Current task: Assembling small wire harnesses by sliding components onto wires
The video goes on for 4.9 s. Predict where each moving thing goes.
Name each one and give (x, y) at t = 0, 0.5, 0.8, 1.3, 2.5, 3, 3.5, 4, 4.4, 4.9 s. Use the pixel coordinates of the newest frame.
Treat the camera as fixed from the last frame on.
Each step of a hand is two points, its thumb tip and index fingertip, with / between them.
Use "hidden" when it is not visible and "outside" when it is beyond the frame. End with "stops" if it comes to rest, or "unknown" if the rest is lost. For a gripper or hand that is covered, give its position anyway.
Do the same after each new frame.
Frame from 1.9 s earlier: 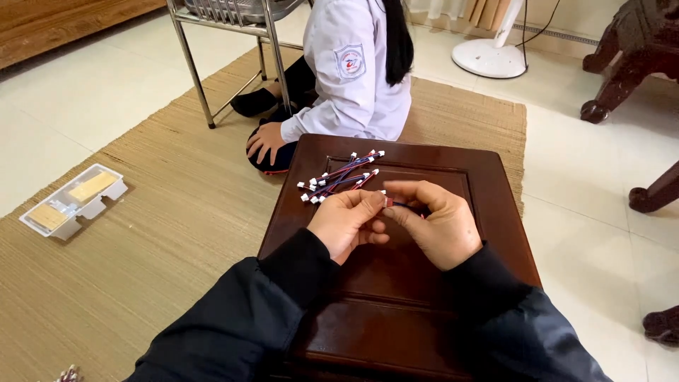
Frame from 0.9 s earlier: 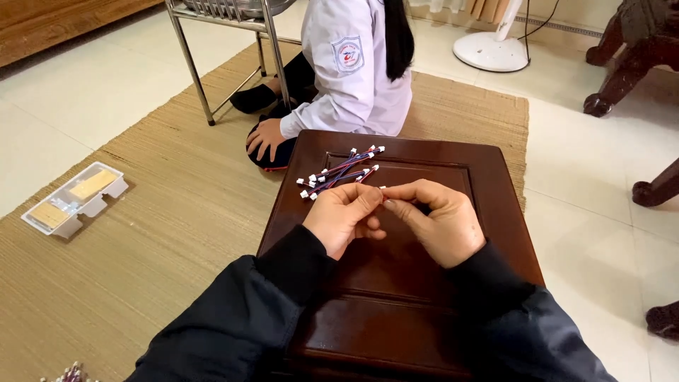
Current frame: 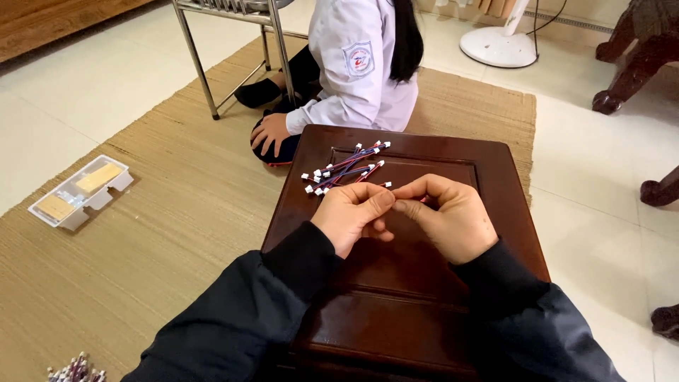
red and blue wire with white connectors: (397, 202) (394, 200) (392, 199) (392, 202) (400, 279) stops
red and blue wire with white connectors: hidden hidden hidden hidden hidden (355, 170) (351, 169) (433, 156) (426, 170) (426, 171)
left hand: (391, 192)/(392, 198) (387, 189)/(390, 195) (384, 189)/(387, 193) (385, 191)/(386, 196) (326, 199)/(322, 186) (324, 203)/(318, 193) (314, 195)/(309, 187) (396, 170)/(394, 165) (387, 169)/(390, 163) (386, 172)/(390, 164)
right hand: (392, 205)/(397, 194) (399, 204)/(397, 193) (392, 203)/(393, 192) (392, 203)/(391, 192) (431, 212)/(430, 204) (427, 211)/(431, 205) (430, 202)/(435, 208) (425, 209)/(427, 207) (420, 208)/(420, 202) (404, 211)/(411, 208)

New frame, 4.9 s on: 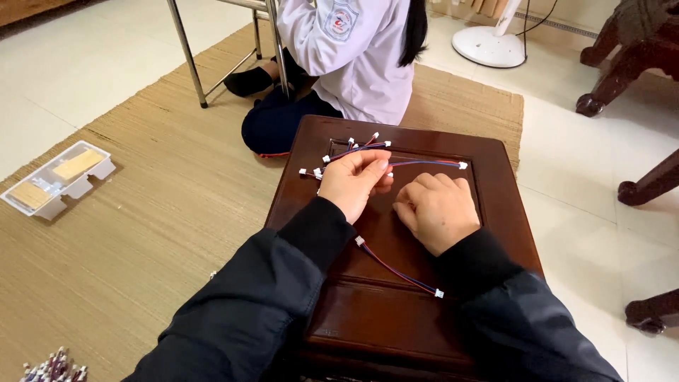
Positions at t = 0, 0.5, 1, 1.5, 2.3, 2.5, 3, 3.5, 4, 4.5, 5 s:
red and blue wire with white connectors: (422, 162) (409, 175) (417, 179) (421, 184) (419, 189) (413, 195) (413, 229) (418, 252) stops
red and blue wire with white connectors: hidden hidden hidden hidden hidden hidden hidden (352, 180) (360, 166) (412, 129) (411, 160)
small red clip: hidden (406, 170) (407, 177) (409, 181) (407, 186) hidden hidden hidden hidden hidden hidden
left hand: (382, 163)/(386, 155) (391, 172)/(393, 162) (400, 176)/(396, 164) (402, 179)/(399, 167) (400, 186)/(400, 164) (402, 194)/(405, 172) (322, 184)/(326, 167) (323, 211)/(317, 205) (327, 185)/(325, 177) (383, 151)/(384, 144) (386, 168)/(391, 163)
right hand: (399, 203)/(406, 200) (411, 179)/(409, 172) (408, 185)/(408, 165) (406, 191)/(407, 166) (406, 194)/(406, 185) (406, 202)/(410, 192) (401, 203)/(396, 202) (412, 205)/(416, 198) (408, 201)/(416, 201) (409, 198)/(415, 195) (411, 198)/(412, 192)

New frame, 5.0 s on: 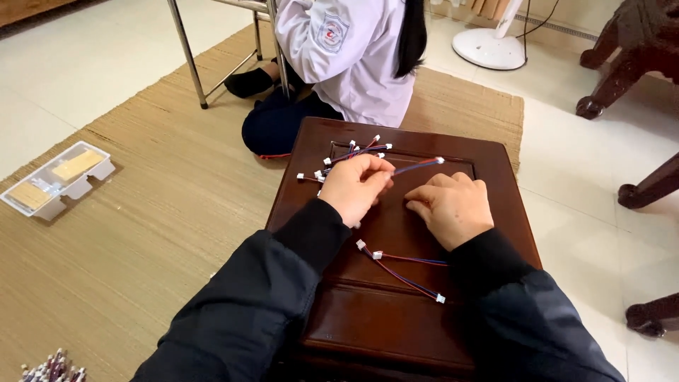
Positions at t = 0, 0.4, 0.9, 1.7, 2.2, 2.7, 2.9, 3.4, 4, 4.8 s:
red and blue wire with white connectors: (412, 167) (412, 155) (421, 175) (407, 184) (410, 186) (423, 190) (423, 190) (418, 194) (413, 201) (436, 268)
left hand: (386, 175)/(391, 170) (383, 173)/(388, 166) (390, 182)/(396, 174) (390, 183)/(396, 175) (393, 186)/(395, 171) (397, 188)/(400, 169) (397, 188)/(399, 167) (398, 192)/(400, 166) (397, 201)/(406, 173) (342, 203)/(337, 202)
right hand: (411, 205)/(412, 199) (414, 192)/(412, 186) (418, 192)/(407, 178) (408, 195)/(412, 186) (414, 192)/(411, 176) (408, 195)/(409, 184) (407, 196)/(407, 186) (405, 197)/(400, 188) (399, 210)/(406, 198) (433, 192)/(433, 185)

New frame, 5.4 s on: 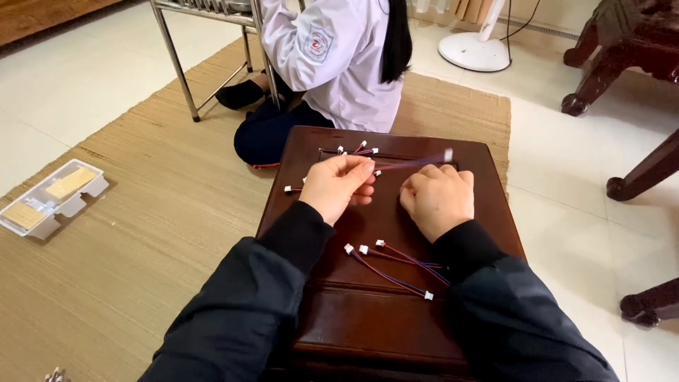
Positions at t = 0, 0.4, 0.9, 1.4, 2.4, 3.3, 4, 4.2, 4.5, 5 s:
red and blue wire with white connectors: (410, 163) (401, 172) (393, 180) (395, 184) (403, 191) (399, 195) (403, 262) stops
red and blue wire with white connectors: hidden hidden hidden hidden hidden hidden (346, 157) (346, 157) (344, 158) (402, 127)
left hand: (369, 165)/(370, 163) (367, 175)/(369, 164) (372, 178)/(375, 168) (379, 183)/(377, 169) (384, 189)/(381, 169) (389, 194)/(391, 168) (312, 194)/(309, 179) (316, 169)/(312, 156) (314, 165)/(315, 163) (357, 163)/(355, 151)
right hand: (404, 189)/(410, 188) (411, 187)/(409, 180) (407, 186)/(402, 174) (401, 190)/(402, 176) (394, 194)/(393, 186) (395, 198)/(399, 189) (411, 189)/(411, 186) (423, 188)/(423, 185) (419, 191)/(419, 187) (412, 199)/(416, 197)

